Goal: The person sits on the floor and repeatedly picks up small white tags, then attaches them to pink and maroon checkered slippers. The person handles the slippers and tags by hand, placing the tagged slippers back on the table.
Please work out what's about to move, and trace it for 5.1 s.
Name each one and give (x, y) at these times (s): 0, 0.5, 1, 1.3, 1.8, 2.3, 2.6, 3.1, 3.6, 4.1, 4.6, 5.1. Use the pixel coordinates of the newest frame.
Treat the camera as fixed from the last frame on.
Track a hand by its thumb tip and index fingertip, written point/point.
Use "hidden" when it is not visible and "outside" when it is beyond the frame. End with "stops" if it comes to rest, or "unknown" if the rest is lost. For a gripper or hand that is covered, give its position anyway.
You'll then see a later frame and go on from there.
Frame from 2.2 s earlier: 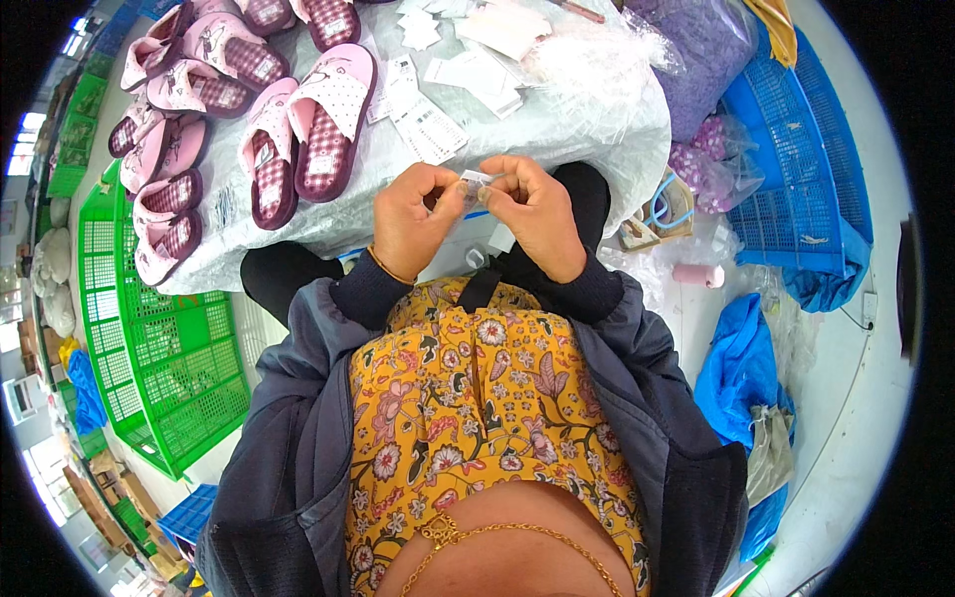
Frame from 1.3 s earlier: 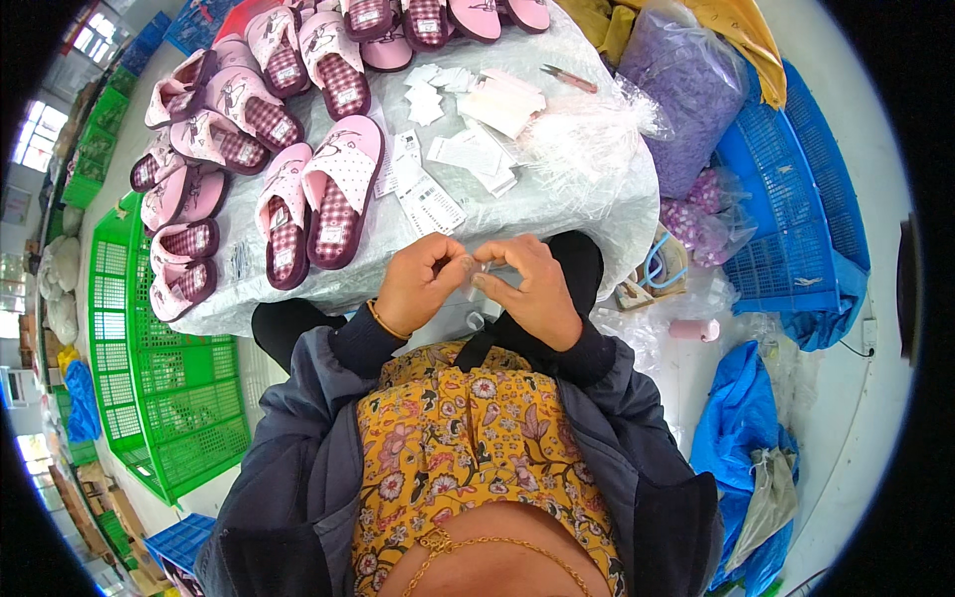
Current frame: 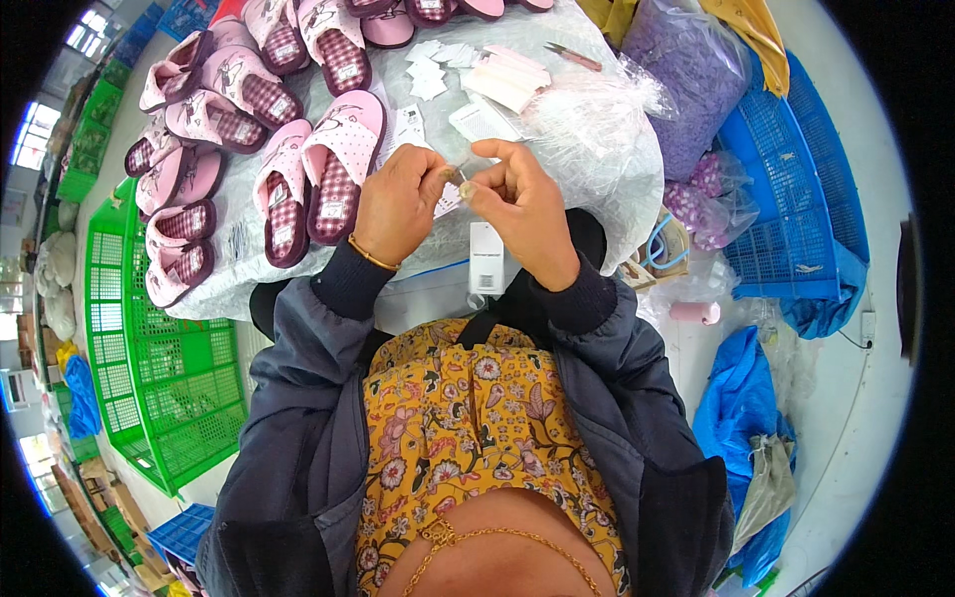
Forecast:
white and pink hang tag with QR code: (486, 258) (470, 243) (471, 243) (475, 243) (481, 240) (484, 237) (483, 236) (484, 232) (481, 230) (479, 240) (470, 256) (455, 261)
translucent white care label: (458, 173) (457, 148) (456, 152) (456, 153) (476, 109) (481, 170) (481, 172) (489, 138) hidden hidden hidden hidden
translucent white care label: hidden hidden hidden hidden (458, 155) (457, 154) (456, 153) (455, 152) (458, 168) (465, 167) (463, 199) (464, 276)
left hand: (445, 168)/(434, 168) (430, 113)/(415, 125) (429, 127)/(411, 125) (440, 117)/(433, 126) (436, 129)/(427, 132) (457, 183)/(462, 170) (459, 180)/(452, 173) (433, 134)/(419, 150) (432, 169)/(433, 166) (446, 181)/(447, 176) (448, 197)/(456, 197) (466, 210)/(464, 211)
right hand: (467, 191)/(477, 152) (481, 182)/(490, 151) (483, 187)/(493, 157) (488, 191)/(496, 162) (494, 194)/(503, 160) (498, 190)/(502, 160) (492, 192)/(495, 162) (502, 146)/(502, 135) (477, 157)/(491, 119) (463, 184)/(470, 152) (468, 207)/(472, 188) (479, 223)/(482, 199)

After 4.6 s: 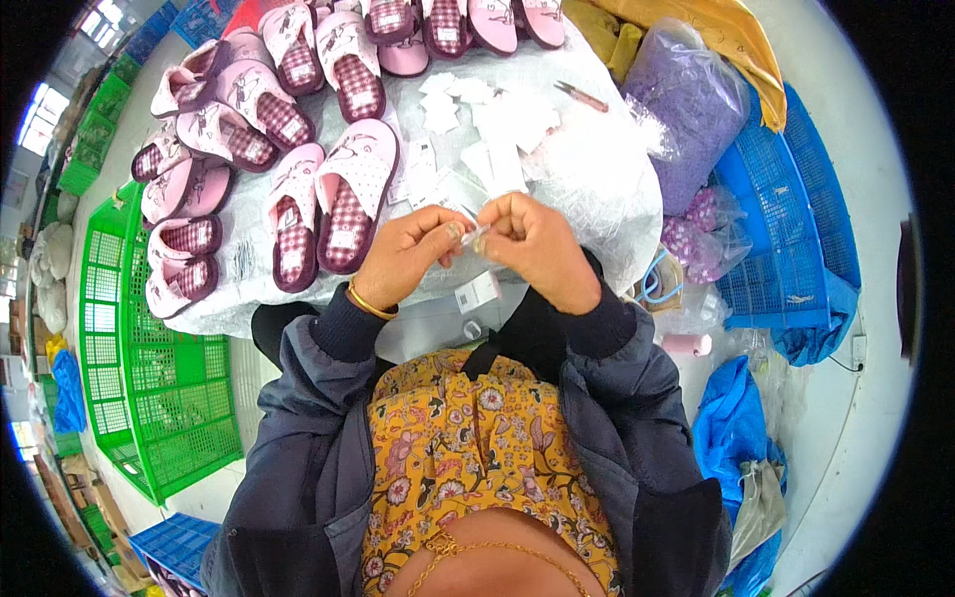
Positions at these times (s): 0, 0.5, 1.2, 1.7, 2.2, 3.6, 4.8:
white and pink hang tag with QR code: (477, 293) (462, 297) (508, 286) (504, 289) (506, 282) (482, 295) (405, 320)
translucent white care label: (472, 236) (469, 311) (505, 288) (500, 291) (504, 282) (481, 295) (414, 319)
small white paper tag: (442, 121) (442, 121) (437, 123) (452, 155) (478, 217) (483, 275) (382, 314)
left hand: (459, 234)/(466, 234) (476, 247)/(473, 248) (436, 130)/(409, 126) (411, 115)/(399, 113) (462, 212)/(460, 219) (471, 268)/(473, 259) (320, 196)/(329, 182)
right hand: (478, 245)/(482, 226) (488, 261)/(491, 237) (508, 269)/(507, 262) (502, 274)/(501, 266) (495, 224)/(493, 212) (489, 271)/(489, 258) (429, 316)/(422, 310)

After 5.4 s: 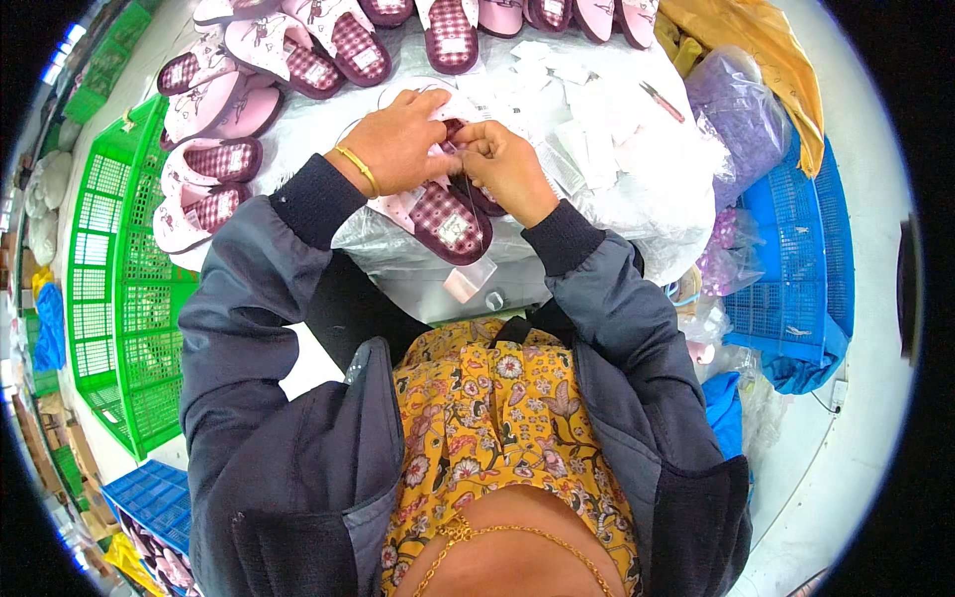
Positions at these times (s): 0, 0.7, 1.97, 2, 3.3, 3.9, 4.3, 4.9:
white and pink hang tag with QR code: (469, 281) (468, 283) (477, 273) (477, 274) hidden hidden (497, 259) (496, 255)
left hand: (440, 154)/(434, 137) (425, 149)/(432, 148) (429, 133)/(432, 124) (429, 133)/(431, 123) (412, 183)/(425, 165) (422, 172)/(424, 159) (422, 171)/(423, 162) (411, 165)/(420, 155)
right hand: (458, 155)/(460, 142) (459, 168)/(464, 149) (441, 151)/(446, 139) (441, 148)/(445, 139) (450, 183)/(448, 163) (441, 175)/(446, 159) (440, 177)/(448, 162) (493, 215)/(492, 191)

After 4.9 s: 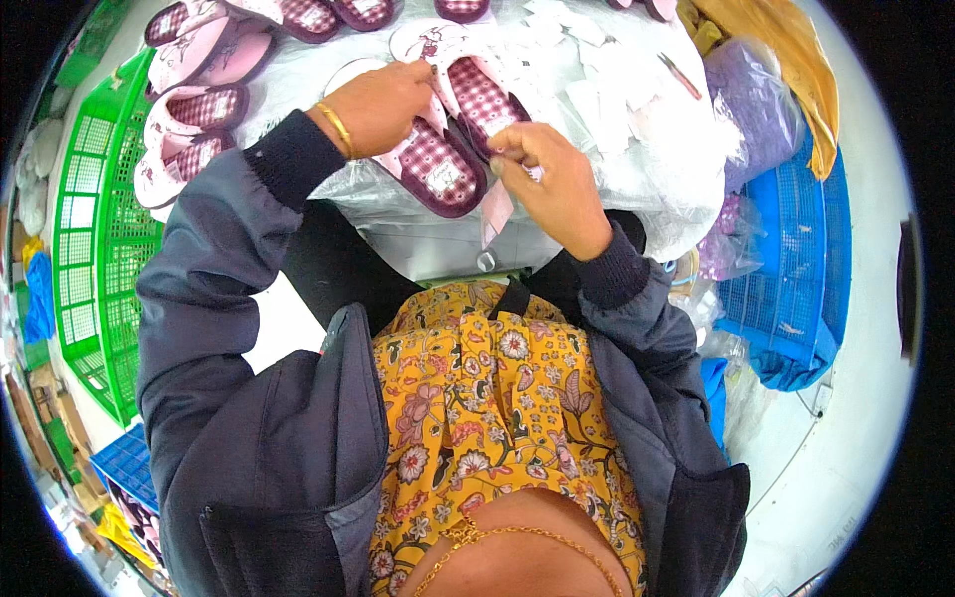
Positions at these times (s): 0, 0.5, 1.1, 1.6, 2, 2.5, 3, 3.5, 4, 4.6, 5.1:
pink slipper with checkered insole (left of first pair): (413, 146) (411, 142) (413, 142) (405, 133) (405, 133) (405, 133) (405, 133) (405, 133) (405, 133) (411, 135) outside
pink slipper with checkered insole (right of first pair): (466, 90) (466, 90) (466, 90) (466, 90) (466, 90) (466, 90) (466, 90) (466, 90) (466, 90) (462, 67) outside
white and pink hang tag with QR code: (495, 212) (508, 202) (523, 190) (507, 163) (511, 162) (497, 155) (494, 159) (493, 160) (500, 169) (500, 168) hidden
left hand: (410, 112)/(421, 102) (411, 101)/(405, 94) (417, 108)/(417, 100) (425, 94)/(429, 94) (440, 119)/(448, 111) (451, 118)/(458, 113) (463, 125)/(467, 116) (464, 125)/(466, 116) (459, 135)/(463, 127) (362, 105)/(359, 100) (328, 123)/(322, 117)
right hand: (495, 170)/(496, 145) (490, 202)/(496, 190) (540, 168)/(547, 162) (510, 132)/(507, 118) (516, 136)/(517, 126) (496, 124)/(502, 116) (480, 127)/(490, 118) (480, 129)/(486, 119) (477, 138)/(483, 129) (430, 103)/(444, 76) outside

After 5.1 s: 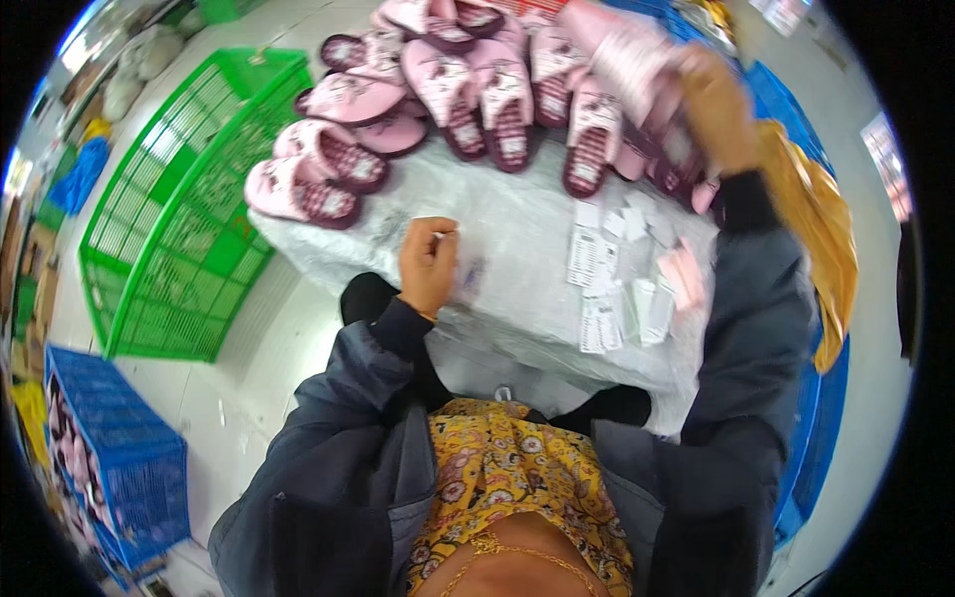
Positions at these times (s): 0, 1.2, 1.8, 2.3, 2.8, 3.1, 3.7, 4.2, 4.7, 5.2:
pink slipper with checkered insole (left of second pair): (303, 196) (444, 253) (452, 225) stops
pink slipper with checkered insole (right of second pair): (331, 154) (511, 241) (522, 243) stops
pale pink hang tag: hidden (685, 279) (685, 279) (685, 279) (685, 279) (685, 279) (687, 281) (655, 335) (607, 400) (705, 354)
left hand: (453, 235)/(451, 228) (476, 223)/(484, 217) (595, 302)/(616, 288) (622, 326)/(641, 311) (614, 334)/(633, 319) (611, 339)/(631, 324) (607, 342)/(625, 326) (652, 291)/(658, 283) (617, 385)/(616, 386) (709, 340)/(703, 344)
right hand: (684, 77)/(688, 65) (628, 320)/(638, 303) (677, 306)/(697, 291) (682, 273)/(686, 272) (694, 269)/(694, 271) (707, 268)/(703, 271) (696, 275)/(711, 278) (667, 349)/(673, 344) (638, 415)/(652, 412) (665, 390)/(671, 387)

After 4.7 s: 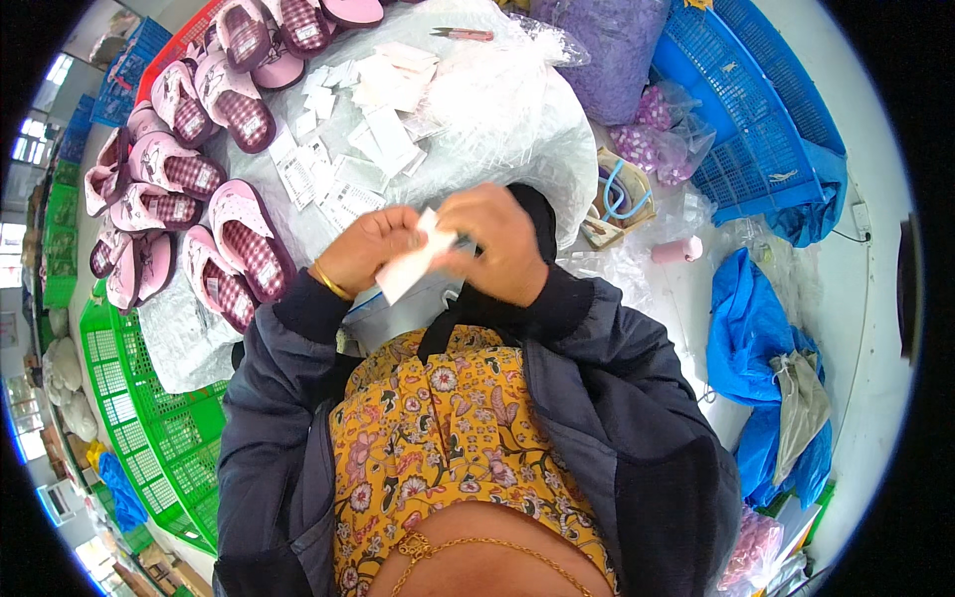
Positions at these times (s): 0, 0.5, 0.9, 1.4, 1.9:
pale pink hang tag: (413, 258) (488, 106) (493, 110) (494, 111) (457, 237)
thin plastic loop fastener: hidden hidden (490, 160) (469, 260) (516, 205)
left hand: (417, 234)/(426, 231) (476, 91)/(480, 99) (485, 96)/(487, 103) (486, 98)/(488, 108) (440, 204)/(460, 203)
right hand: (439, 243)/(451, 226) (499, 175)/(494, 168) (496, 172)/(492, 167) (479, 255)/(481, 250) (530, 214)/(532, 211)

